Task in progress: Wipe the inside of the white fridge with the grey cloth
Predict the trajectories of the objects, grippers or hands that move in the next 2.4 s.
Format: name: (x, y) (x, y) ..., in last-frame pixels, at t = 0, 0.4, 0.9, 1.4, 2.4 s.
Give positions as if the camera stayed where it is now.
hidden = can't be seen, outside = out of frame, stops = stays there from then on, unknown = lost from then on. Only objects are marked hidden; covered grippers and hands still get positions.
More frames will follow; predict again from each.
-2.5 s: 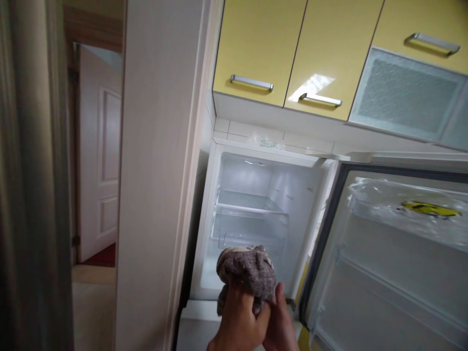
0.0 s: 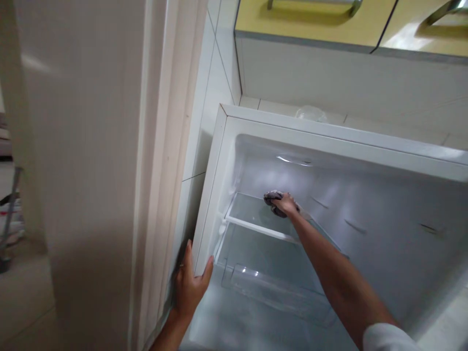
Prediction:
grey patterned cloth: (272, 204) (243, 195) (239, 214) (262, 195) (246, 164)

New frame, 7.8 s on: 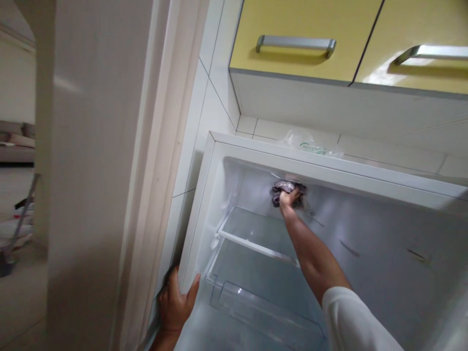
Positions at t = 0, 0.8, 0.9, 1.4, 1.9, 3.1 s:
grey patterned cloth: hidden (247, 203) (247, 203) (270, 212) (291, 219) (254, 252)

